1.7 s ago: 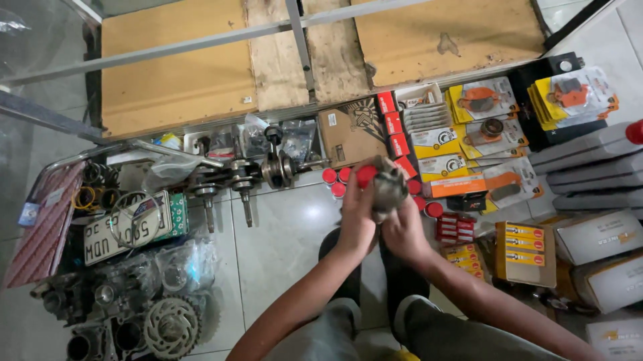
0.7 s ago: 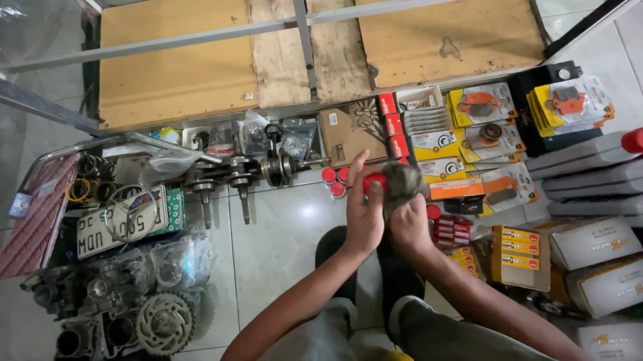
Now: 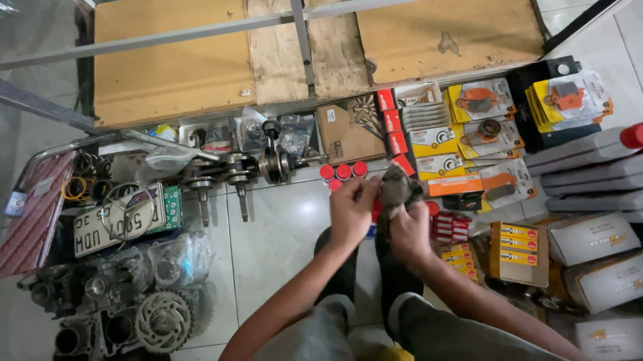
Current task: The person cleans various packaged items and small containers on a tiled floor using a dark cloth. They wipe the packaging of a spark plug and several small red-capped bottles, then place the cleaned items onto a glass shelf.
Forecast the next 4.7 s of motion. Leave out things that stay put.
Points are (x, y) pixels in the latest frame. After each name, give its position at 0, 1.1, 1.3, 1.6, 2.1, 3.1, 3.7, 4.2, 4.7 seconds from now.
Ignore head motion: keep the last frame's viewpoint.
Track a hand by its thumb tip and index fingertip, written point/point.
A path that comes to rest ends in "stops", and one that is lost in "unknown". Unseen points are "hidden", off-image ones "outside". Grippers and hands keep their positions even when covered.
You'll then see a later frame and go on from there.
dark cloth: (397, 190) (382, 197) (382, 201) (400, 185) (400, 188) (426, 178) (392, 214) (396, 230) (389, 225)
small red-capped bottle: (375, 216) (367, 207) (366, 211) (368, 184) (389, 196) (380, 215) (362, 217) stops
left hand: (377, 182)/(378, 198) (357, 174)/(364, 193) (367, 183)/(371, 196) (387, 182)/(371, 170) (384, 198)/(382, 179) (393, 232)/(385, 200) (392, 225)/(378, 212) (383, 219)/(377, 209) (388, 218)/(374, 207)
right hand: (391, 199)/(384, 203) (381, 196)/(377, 193) (386, 191)/(381, 190) (390, 186)/(385, 184) (399, 177)/(397, 191) (422, 181)/(419, 169) (379, 225)/(372, 196) (377, 238)/(364, 189) (379, 227)/(365, 186)

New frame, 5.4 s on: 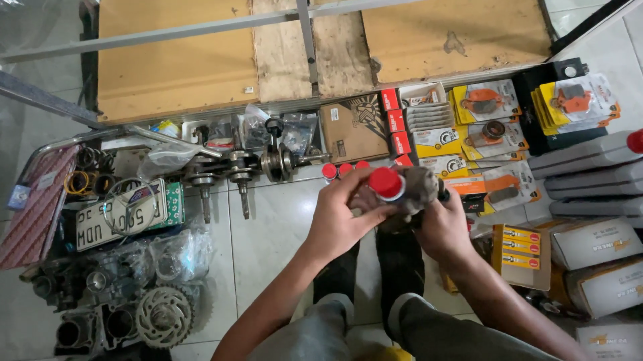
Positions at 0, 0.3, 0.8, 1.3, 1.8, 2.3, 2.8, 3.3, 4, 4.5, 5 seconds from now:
dark cloth: (414, 193) (410, 197) (394, 205) (409, 204) (426, 210) (424, 196) (400, 209) (414, 206) (414, 211) (408, 235) (400, 246)
small red-capped bottle: (387, 186) (380, 191) (370, 212) (392, 206) (399, 208) (387, 212) (388, 221) (390, 230) (388, 202) (371, 227) (363, 207)
left hand: (393, 213)/(381, 175) (368, 189)/(377, 173) (384, 195)/(384, 203) (388, 196)/(389, 215) (389, 200)/(393, 217) (388, 204)/(385, 216) (381, 209)/(390, 221) (382, 203)/(391, 227) (369, 193)/(385, 209) (375, 238)/(376, 215) (368, 181)/(367, 180)
right hand: (414, 192)/(401, 193) (410, 201)/(400, 180) (389, 208)/(389, 197) (403, 205)/(401, 174) (419, 203)/(411, 175) (430, 200)/(432, 173) (399, 205)/(402, 211) (397, 202)/(404, 213) (401, 197)/(395, 182) (412, 228)/(411, 230) (400, 249)/(393, 247)

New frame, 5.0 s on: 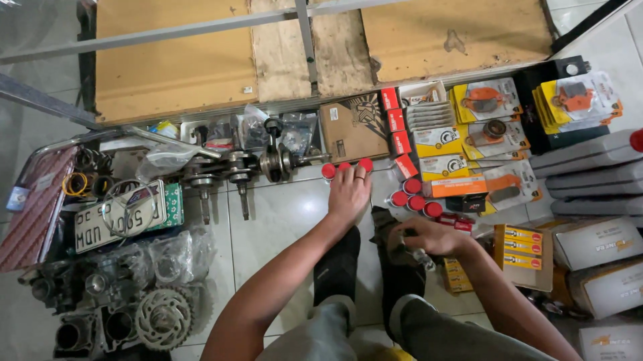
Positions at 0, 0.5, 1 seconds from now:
dark cloth: (400, 242) (435, 222) (474, 187)
small red-capped bottle: (362, 203) (355, 185) hidden
small red-capped bottle: (398, 200) (394, 188) (389, 171)
left hand: (366, 176)/(365, 176) (388, 201)/(393, 195) (380, 189)/(377, 159)
right hand: (400, 245)/(392, 242) (433, 219)/(422, 209) (436, 201)/(418, 156)

